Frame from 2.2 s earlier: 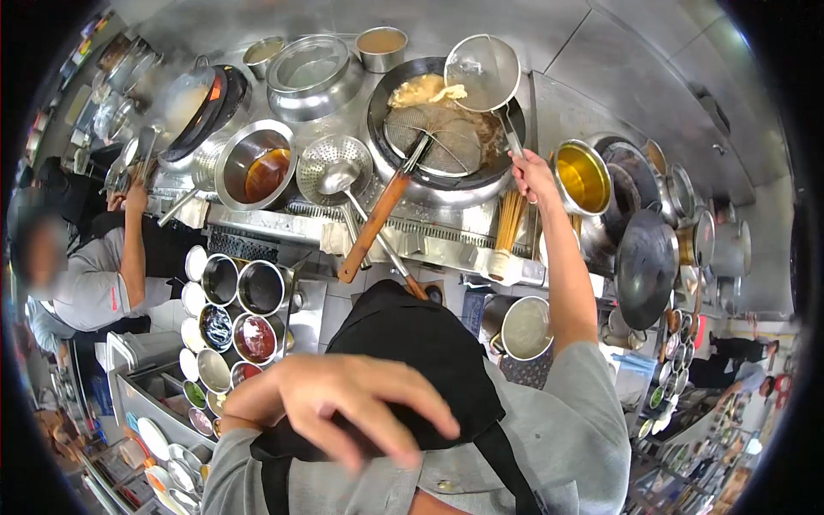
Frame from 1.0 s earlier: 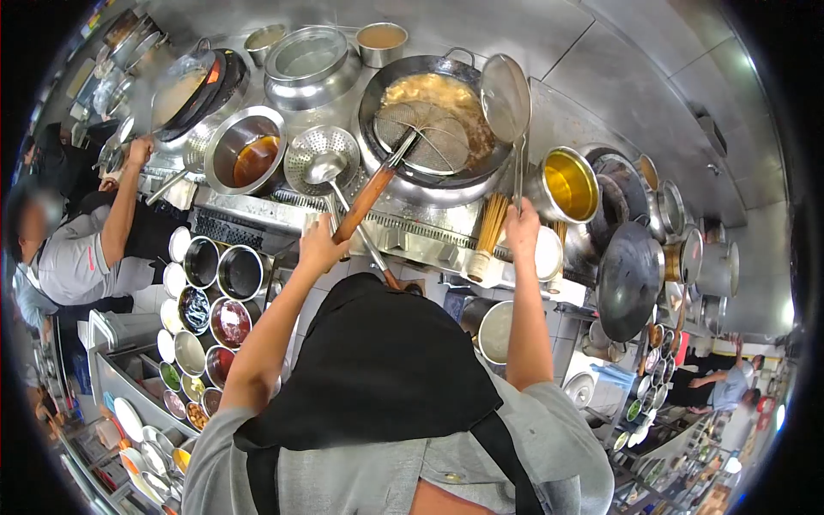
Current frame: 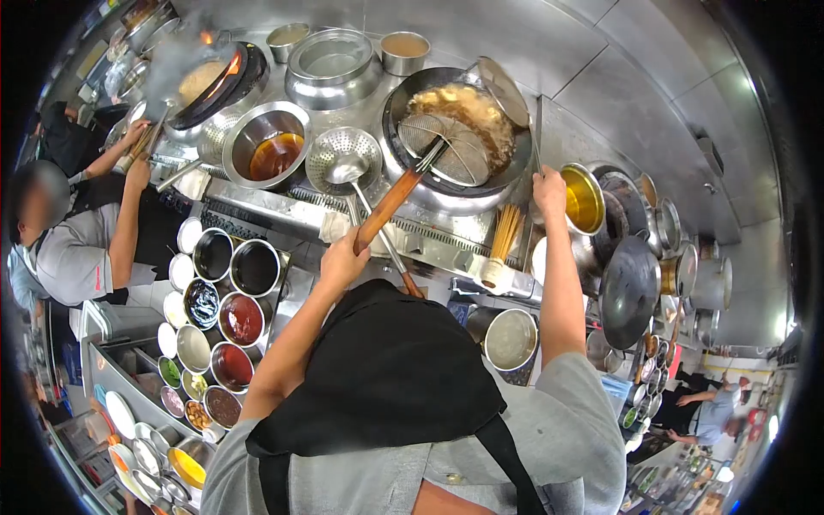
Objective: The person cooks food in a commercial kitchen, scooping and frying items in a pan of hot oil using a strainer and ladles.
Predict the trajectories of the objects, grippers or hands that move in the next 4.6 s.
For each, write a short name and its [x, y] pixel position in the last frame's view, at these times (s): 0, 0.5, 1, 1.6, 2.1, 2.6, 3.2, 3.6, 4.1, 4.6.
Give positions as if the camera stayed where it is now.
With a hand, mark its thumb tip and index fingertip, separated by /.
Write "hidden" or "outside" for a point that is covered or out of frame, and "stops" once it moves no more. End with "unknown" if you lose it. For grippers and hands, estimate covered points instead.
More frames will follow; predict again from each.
fine mesh skimmer with metal handle: [503, 94] [488, 107] [477, 82] [465, 95] [458, 117] [451, 131] stops
left hand: [368, 251]/[359, 233] [361, 251]/[356, 231] [366, 248]/[359, 226] [369, 247]/[359, 224] [368, 256]/[358, 234] [333, 300]/[325, 293] [389, 414]/[380, 413] [384, 432]/[382, 425] [390, 443]/[393, 435] [364, 408]/[360, 407]
right hand: [535, 175]/[538, 167] [513, 168]/[507, 166] [522, 163]/[523, 164] [530, 176]/[531, 161] [493, 208]/[509, 190] [382, 315]/[376, 318] [381, 411]/[385, 403] [378, 423]/[381, 417] [458, 354]/[463, 356] [458, 350]/[459, 350]

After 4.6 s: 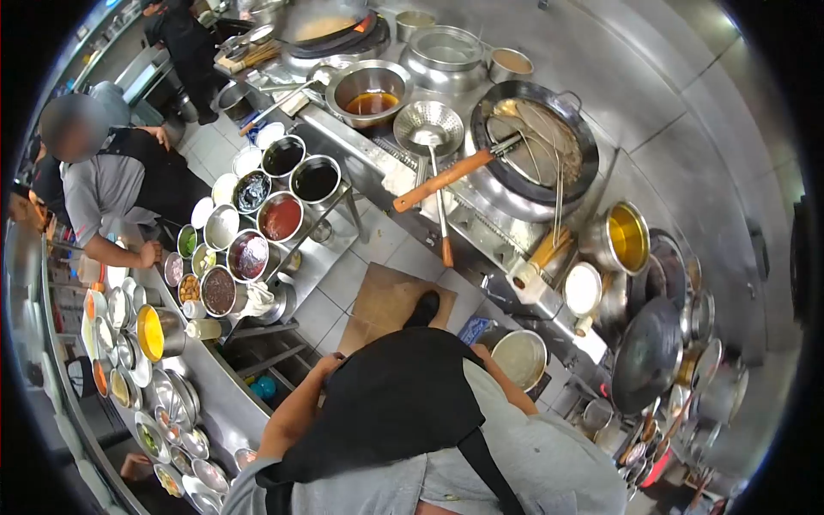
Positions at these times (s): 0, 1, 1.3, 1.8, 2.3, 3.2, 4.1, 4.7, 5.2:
fine mesh skimmer with metal handle: [543, 133] [540, 125] [550, 98] [558, 108] [605, 136] [560, 111] [558, 125] [535, 88] [430, 71]
large wire strainer with wooden handle: [518, 145] [518, 145] [518, 145] [518, 145] [517, 143] [519, 146] [514, 129] stops
long steel ladle with wooden grip: [434, 160] [434, 160] [434, 160] [434, 160] [434, 160] [434, 160] [434, 160] [479, 192] [526, 139]
batch of pale battered fried pieces: hidden [522, 82] [522, 82] [522, 82] [522, 82] [555, 80] [556, 84] [530, 50] [422, 38]
left hand: [348, 363]/[345, 363] [360, 265]/[357, 268] [356, 254]/[354, 256] [363, 244]/[363, 246] [430, 195]/[431, 175] [429, 194]/[431, 175] [502, 161]/[503, 168] [459, 105]/[465, 112] [375, 115]/[383, 119]
right hand: [463, 352]/[464, 353] [547, 212]/[562, 208] [586, 190]/[590, 191] [591, 188]/[591, 192] [595, 217]/[590, 222] [575, 188]/[570, 187] [480, 178]/[474, 171] [476, 289]/[483, 286] [489, 241]/[490, 238]

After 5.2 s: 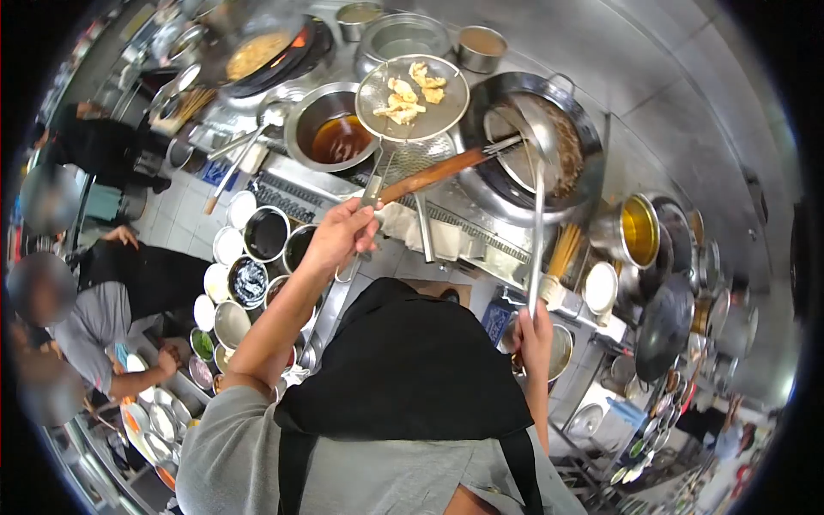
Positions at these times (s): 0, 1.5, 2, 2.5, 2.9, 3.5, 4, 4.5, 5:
fine mesh skimmer with metal handle: [409, 100] [334, 123] stops
large wire strainer with wooden handle: [518, 144] [518, 144] [518, 144] [518, 144] [518, 144] [518, 144] [532, 154] [532, 132] [533, 122]
long steel ladle with wooden grip: [541, 174] [398, 135] [279, 385] [242, 484] [229, 481] [489, 226] [652, 232] [590, 202] [594, 191]
batch of pale battered fried pieces: [409, 93] [328, 146] [261, 484] outside outside hidden hidden hidden hidden
left hand: [372, 209]/[382, 209] [326, 235]/[339, 236] [411, 417]/[409, 414] [389, 474]/[388, 471] [387, 477]/[387, 469] [408, 397]/[401, 383] [425, 212]/[412, 201] [496, 211]/[485, 213] [466, 228]/[461, 225]
right hand: [523, 311]/[521, 302] [498, 221]/[463, 228] [383, 410]/[373, 433] [284, 499]/[289, 498] [287, 497]/[286, 490] [544, 375]/[520, 367] [622, 330]/[614, 313] [568, 264]/[564, 268] [571, 264]/[566, 266]

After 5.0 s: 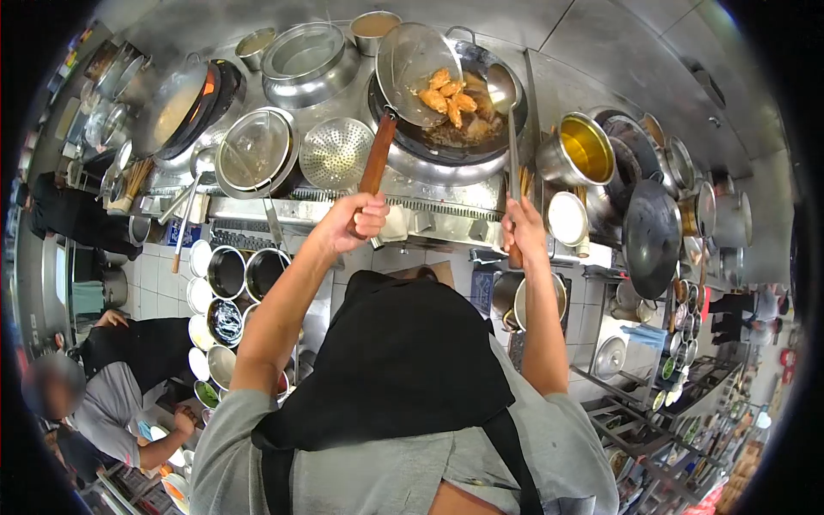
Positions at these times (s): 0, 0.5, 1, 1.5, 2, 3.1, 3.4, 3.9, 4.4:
large wire strainer with wooden handle: [417, 77] [430, 60] [417, 50] [379, 49] [349, 61] [430, 51] [419, 40] [400, 40] [348, 38]
long steel ladle with wooden grip: [511, 121] [481, 114] [521, 127] [526, 136] [539, 128] [613, 155] [608, 172] [588, 144] [508, 101]
left hand: [380, 201]/[373, 200] [393, 204]/[383, 198] [397, 179]/[392, 181] [353, 192]/[353, 187] [349, 162]/[344, 165] [398, 222]/[391, 218] [388, 214]/[381, 209] [380, 204]/[373, 199] [340, 207]/[333, 202]
right hand: [511, 201]/[507, 205] [480, 203]/[477, 206] [511, 218]/[510, 224] [523, 225]/[516, 224] [536, 218]/[529, 223] [584, 226]/[582, 224] [601, 228]/[591, 223] [616, 216]/[601, 199] [513, 187]/[513, 182]

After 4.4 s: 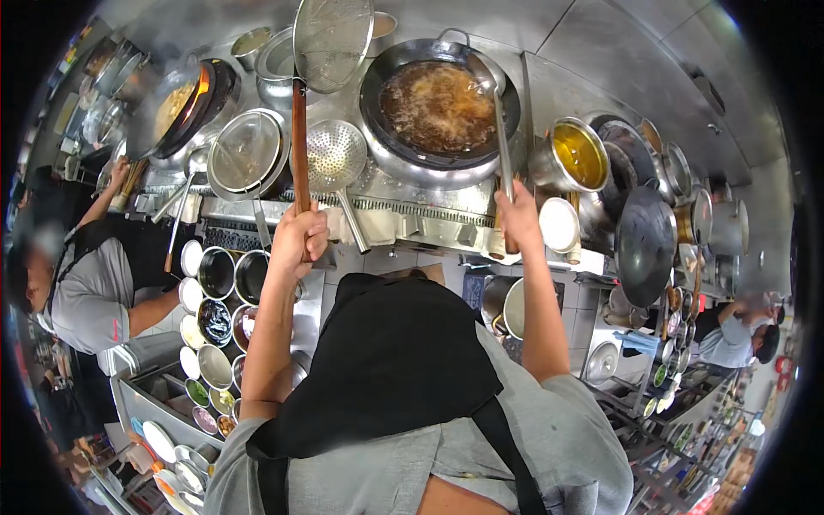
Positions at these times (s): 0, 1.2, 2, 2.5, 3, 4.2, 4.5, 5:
large wire strainer with wooden handle: [332, 42] [285, 49] [312, 36] [306, 50] [277, 59] [476, 88] [468, 92] [482, 65]
long steel ladle with wooden grip: [497, 106] [440, 143] [591, 181] [502, 124] [358, 155] [346, 180] stops
left hand: [321, 214]/[315, 209] [307, 224]/[300, 220] [325, 230]/[321, 226] [315, 230]/[310, 225] [304, 246]/[299, 238] [370, 288]/[366, 293] [351, 333]/[350, 336] [348, 331]/[347, 333]
right hand: [501, 194]/[501, 188] [467, 283]/[464, 274] [602, 235]/[590, 220] [531, 184]/[512, 177] [410, 258]/[413, 247] [517, 173]/[519, 173] [525, 189]/[525, 188] [546, 179]/[548, 175]

